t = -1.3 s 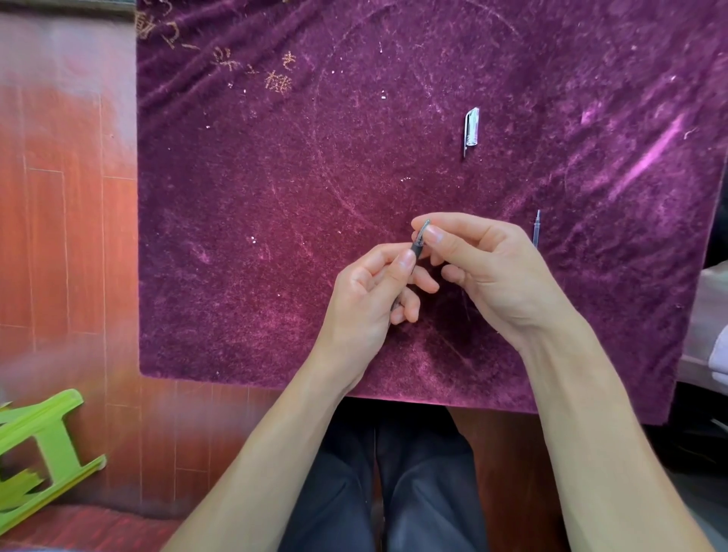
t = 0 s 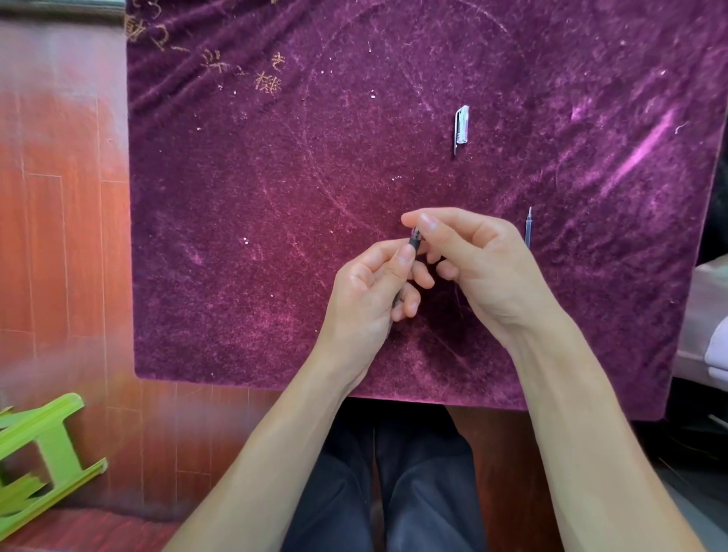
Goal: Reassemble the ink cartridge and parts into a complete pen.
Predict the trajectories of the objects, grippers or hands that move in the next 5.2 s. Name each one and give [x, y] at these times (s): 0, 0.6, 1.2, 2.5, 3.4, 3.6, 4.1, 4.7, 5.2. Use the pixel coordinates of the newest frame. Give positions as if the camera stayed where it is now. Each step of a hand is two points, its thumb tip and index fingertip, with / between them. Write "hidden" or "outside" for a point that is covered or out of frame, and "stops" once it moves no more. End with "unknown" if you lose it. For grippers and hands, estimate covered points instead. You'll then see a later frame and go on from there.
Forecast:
pen barrel with black grip: [404, 267] [406, 264] [409, 262] [387, 245] [387, 247] [393, 254] [404, 260] [407, 268] [393, 277]
clear pen cap with clip: [461, 126] [461, 126] [461, 126] [461, 126] [434, 177] [427, 178] [424, 205] [430, 215] [409, 229]
silver conical pen tip: [417, 232] [420, 225] [425, 216] [396, 197] [402, 201] [409, 209] hidden hidden hidden
left hand: [406, 249]/[428, 254] [407, 246]/[430, 254] [405, 243]/[428, 247] [387, 223]/[402, 222] [390, 225]/[407, 229] [396, 232]/[410, 235] [412, 245]/[415, 236] [408, 252]/[420, 250] [393, 255]/[403, 278]
right hand: [423, 221]/[406, 226] [425, 216]/[413, 222] [431, 219]/[416, 218] [436, 107]/[468, 100] [448, 164]/[439, 154] [442, 168]/[435, 156] [439, 190]/[431, 175] [437, 185]/[436, 187] [416, 200]/[412, 208]

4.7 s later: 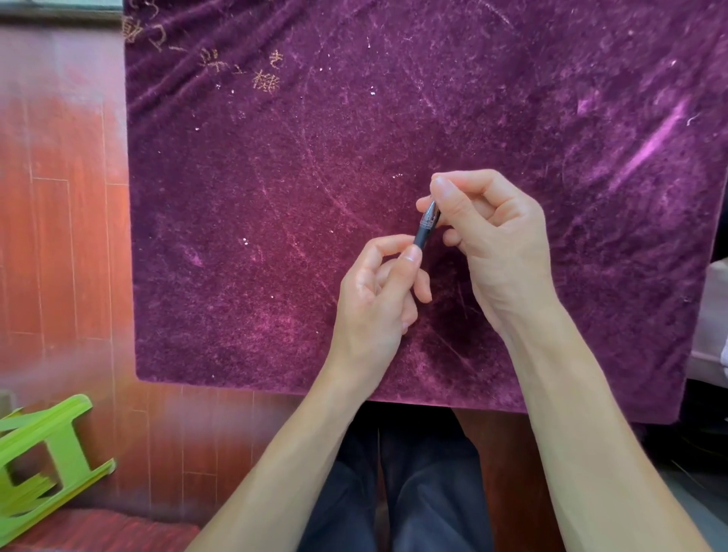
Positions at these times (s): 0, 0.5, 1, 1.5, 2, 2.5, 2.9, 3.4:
pen barrel with black grip: [408, 267] [394, 277] [416, 290] [427, 290] [420, 278] stops
clear pen cap with clip: [431, 213] [410, 228] [425, 229] [432, 236] [425, 222] [423, 216] stops
left hand: [409, 251]/[421, 250] [394, 254]/[403, 278] [422, 265]/[427, 272] [438, 269]/[425, 268] [430, 258]/[418, 261] [430, 247]/[414, 251] [433, 244]/[412, 244] [433, 241]/[410, 241]
right hand: [439, 182]/[437, 184] [416, 198]/[413, 206] [430, 199]/[425, 201] [432, 211]/[433, 208] [548, 215]/[541, 209] [593, 242]/[582, 240] stops

